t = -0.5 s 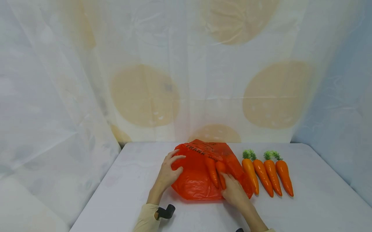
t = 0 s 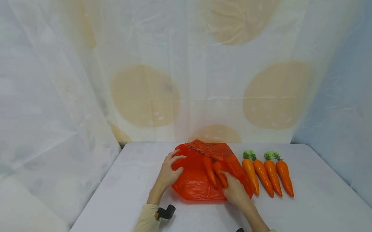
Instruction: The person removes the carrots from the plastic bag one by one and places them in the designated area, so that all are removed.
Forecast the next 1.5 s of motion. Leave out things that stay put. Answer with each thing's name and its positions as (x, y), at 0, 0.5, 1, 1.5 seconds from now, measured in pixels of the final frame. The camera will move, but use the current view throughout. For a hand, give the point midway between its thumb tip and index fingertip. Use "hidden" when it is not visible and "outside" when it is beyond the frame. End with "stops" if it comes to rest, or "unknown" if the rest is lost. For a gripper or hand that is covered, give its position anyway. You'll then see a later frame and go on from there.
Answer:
thick orange carrot with green top: (220, 173) (215, 171) (211, 170) (211, 171)

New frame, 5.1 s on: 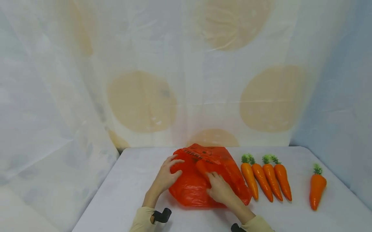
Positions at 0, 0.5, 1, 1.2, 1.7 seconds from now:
orange carrot with green top: (205, 172) (207, 171) (203, 172) (204, 172) (200, 180)

